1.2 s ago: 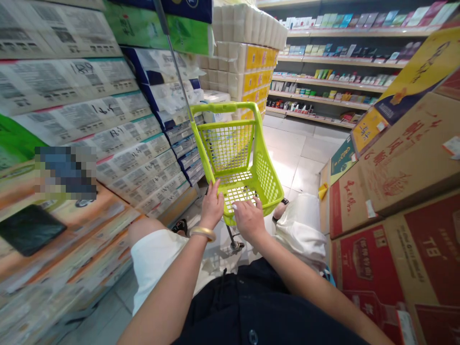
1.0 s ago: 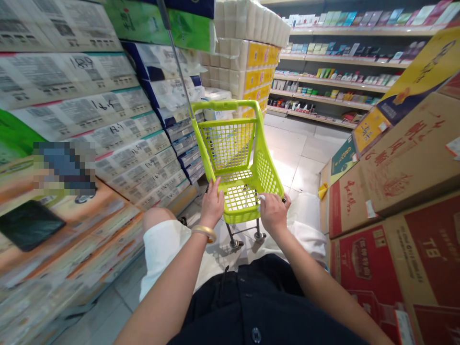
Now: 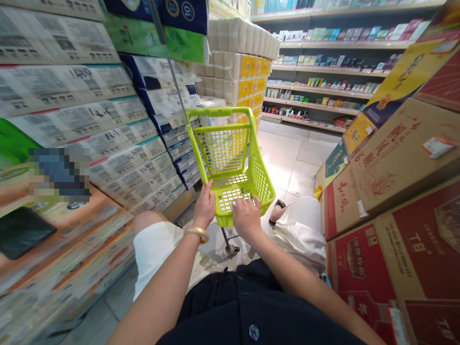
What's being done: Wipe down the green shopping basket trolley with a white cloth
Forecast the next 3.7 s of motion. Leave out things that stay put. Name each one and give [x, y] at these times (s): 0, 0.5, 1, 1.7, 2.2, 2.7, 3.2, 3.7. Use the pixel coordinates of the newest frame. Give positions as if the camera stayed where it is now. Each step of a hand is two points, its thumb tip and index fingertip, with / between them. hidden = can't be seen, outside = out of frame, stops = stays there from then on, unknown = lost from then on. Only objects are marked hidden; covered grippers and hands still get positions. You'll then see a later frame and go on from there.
small white cloth: [234, 203] [254, 200] [227, 210] [221, 212] [255, 203] [236, 212] [230, 212] [228, 217]
right hand: [235, 205]/[233, 207] [256, 200]/[252, 200] [228, 211]/[226, 214] [216, 213]/[221, 216] [254, 199]/[254, 205] [234, 209]/[236, 214] [229, 209]/[230, 215] [226, 215]/[229, 220]

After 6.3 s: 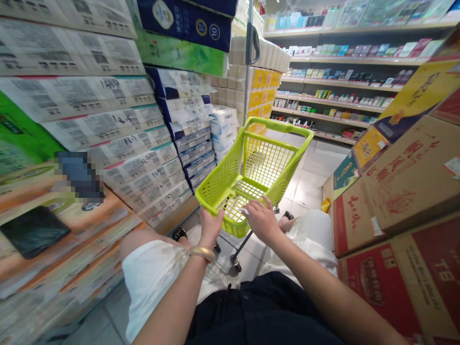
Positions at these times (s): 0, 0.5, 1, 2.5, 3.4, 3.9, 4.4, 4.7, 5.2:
small white cloth: [246, 211] [242, 212] [230, 226] [225, 228] [237, 214] [221, 225] [226, 217] [228, 218] [221, 224]
right hand: [242, 210]/[242, 212] [240, 211]/[238, 212] [227, 231]/[224, 224] [217, 226]/[224, 225] [232, 209]/[236, 213] [216, 222]/[222, 223] [223, 212]/[227, 215] [223, 214]/[227, 215] [217, 220]/[221, 221]

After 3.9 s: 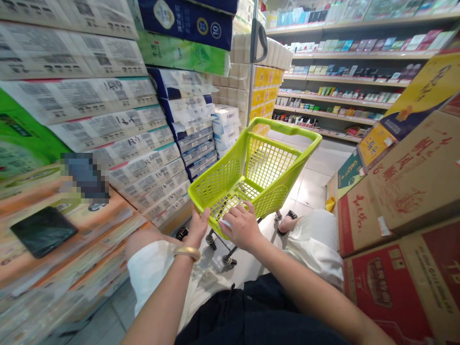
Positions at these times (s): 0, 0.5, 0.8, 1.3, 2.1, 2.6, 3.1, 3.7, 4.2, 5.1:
small white cloth: [225, 224] [230, 217] [232, 218] [225, 223] [238, 213] [226, 221] [237, 208] [242, 203] stops
right hand: [220, 221]/[226, 222] [227, 212]/[231, 215] [226, 214]/[231, 215] [221, 219]/[225, 221] [233, 209]/[236, 212] [222, 218]/[226, 220] [233, 204]/[236, 207] [236, 200]/[239, 203] stops

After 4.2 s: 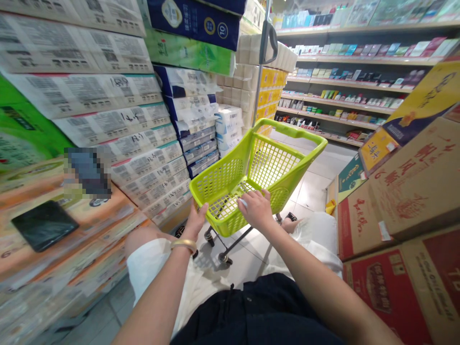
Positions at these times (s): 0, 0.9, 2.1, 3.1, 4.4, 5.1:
small white cloth: [243, 204] [242, 204] [224, 220] [226, 219] [236, 202] [239, 196]
left hand: [207, 203]/[200, 194] [205, 204]/[198, 194] [205, 204]/[198, 196] [205, 205]/[199, 194] [196, 199]/[185, 193] [218, 198]/[219, 199]
right hand: [238, 201]/[241, 204] [237, 200]/[240, 203] [218, 217]/[223, 217] [222, 216]/[225, 216] [233, 198]/[236, 201] [235, 194]/[237, 196]

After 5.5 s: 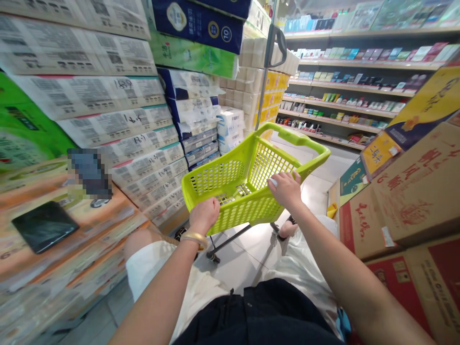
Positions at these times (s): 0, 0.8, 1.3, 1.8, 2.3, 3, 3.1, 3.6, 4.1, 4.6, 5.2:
small white cloth: [273, 183] [244, 193] [261, 186] [235, 199] [273, 181] [231, 202] [242, 195] [257, 189] [226, 203] [258, 188] [225, 203]
right hand: [268, 180]/[270, 183] [241, 192]/[244, 194] [257, 183]/[259, 186] [231, 197]/[234, 198] [269, 179]/[272, 182] [228, 198]/[231, 201] [240, 193]/[243, 196] [254, 186]/[256, 190] [221, 202]/[225, 203] [255, 185]/[257, 189] [222, 202]/[225, 204]

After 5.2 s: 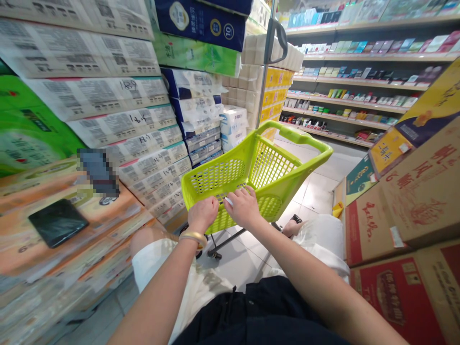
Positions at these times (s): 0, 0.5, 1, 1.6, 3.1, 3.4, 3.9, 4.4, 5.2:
small white cloth: [228, 201] [265, 185] [234, 201] [265, 185] [232, 202] [246, 195] [265, 189] [249, 192] [294, 181]
left hand: [214, 201]/[216, 207] [214, 200]/[216, 207] [214, 200]/[215, 208] [214, 201]/[216, 208] [214, 201]/[216, 208] [214, 201]/[216, 207] [212, 201]/[215, 205] [217, 192]/[218, 185] [237, 208]/[240, 193]
right hand: [225, 200]/[228, 202] [263, 181]/[265, 185] [231, 199]/[234, 201] [262, 182]/[264, 186] [229, 200]/[231, 202] [243, 193]/[246, 195] [261, 185]/[264, 189] [248, 190]/[250, 193] [290, 178]/[291, 183]

